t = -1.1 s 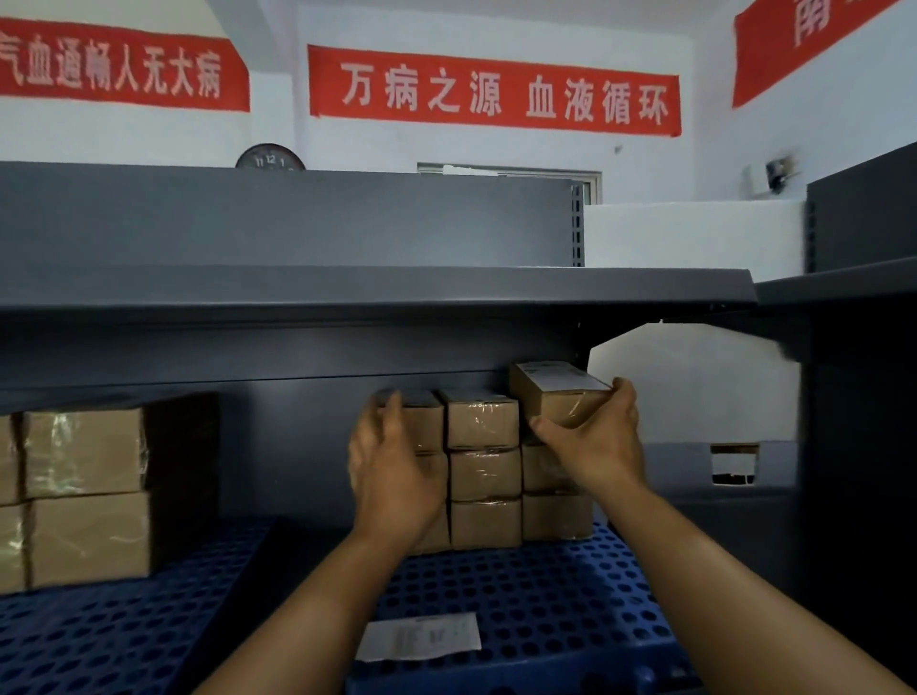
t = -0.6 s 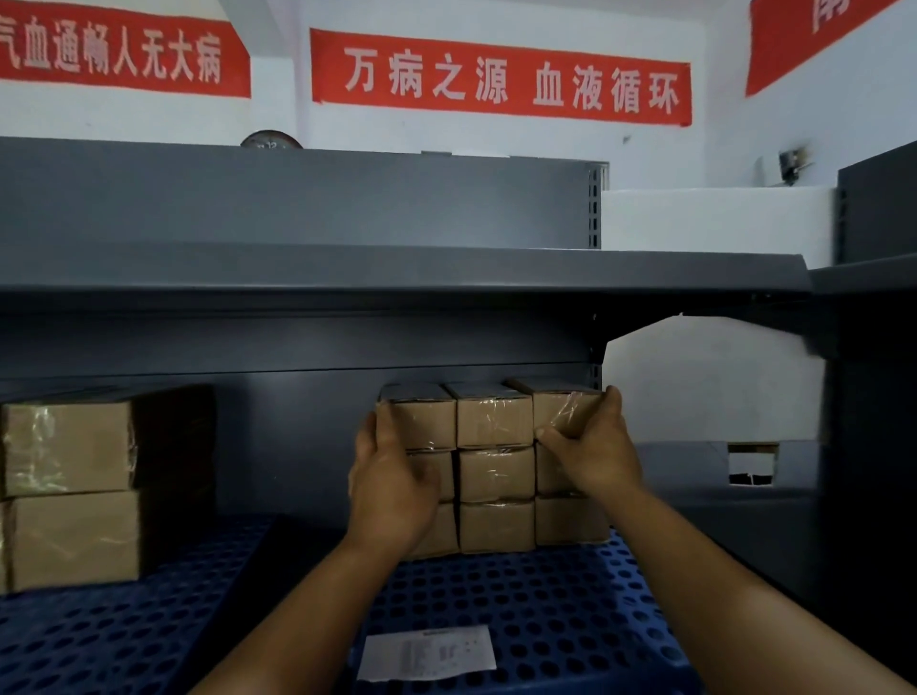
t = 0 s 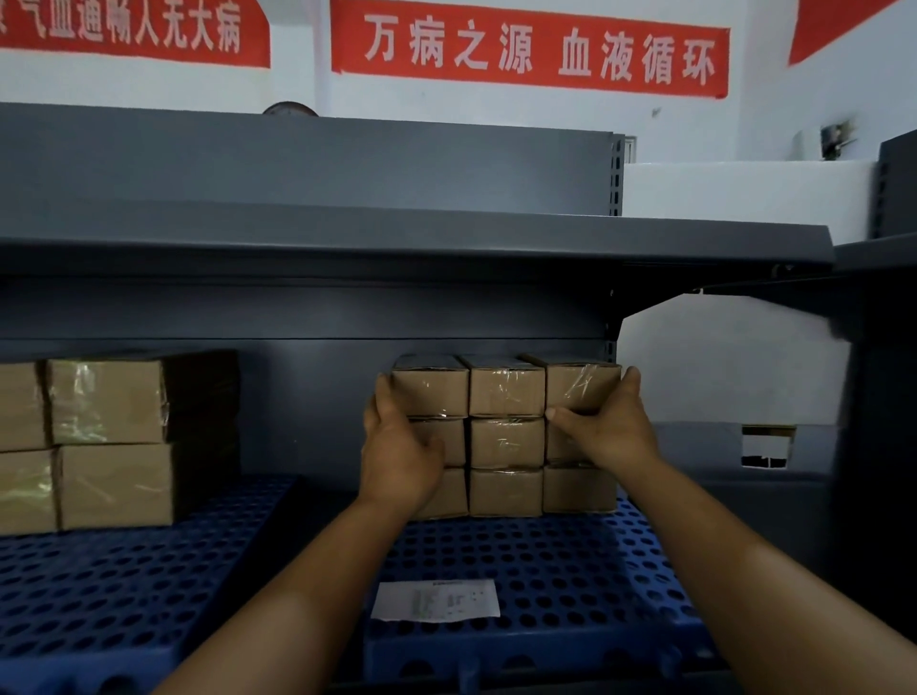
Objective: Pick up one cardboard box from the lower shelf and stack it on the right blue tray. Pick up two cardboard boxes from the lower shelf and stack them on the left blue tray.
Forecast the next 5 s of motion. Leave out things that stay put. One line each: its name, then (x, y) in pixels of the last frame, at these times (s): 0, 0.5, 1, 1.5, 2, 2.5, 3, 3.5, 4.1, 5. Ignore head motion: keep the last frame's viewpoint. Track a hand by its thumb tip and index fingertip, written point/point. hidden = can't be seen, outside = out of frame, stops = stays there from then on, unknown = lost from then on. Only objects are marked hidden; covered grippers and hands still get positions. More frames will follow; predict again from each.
left hand: (434, 436)/(380, 368) (477, 475)/(420, 397) outside unknown
right hand: (546, 411)/(607, 372) (562, 440)/(643, 388) outside unknown

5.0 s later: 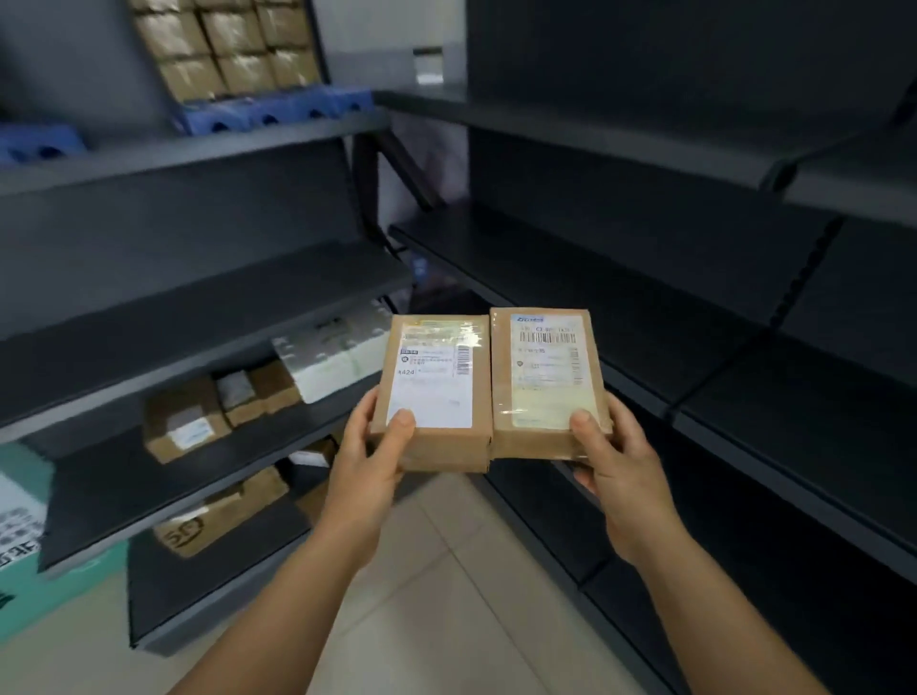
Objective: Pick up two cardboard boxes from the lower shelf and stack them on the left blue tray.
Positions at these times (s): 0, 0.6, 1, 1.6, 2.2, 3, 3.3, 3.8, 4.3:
cardboard box with white label: (434, 390) outside outside outside outside outside outside outside outside
cardboard box with yellowish label: (546, 381) (107, 125) outside (100, 60) outside outside outside outside outside
left hand: (407, 407)/(384, 378) outside outside outside outside outside outside outside outside
right hand: (574, 409)/(589, 380) (116, 139)/(153, 106) outside/(6, 7) (74, 21)/(136, 40) outside (14, 45)/outside (27, 48)/outside outside outside

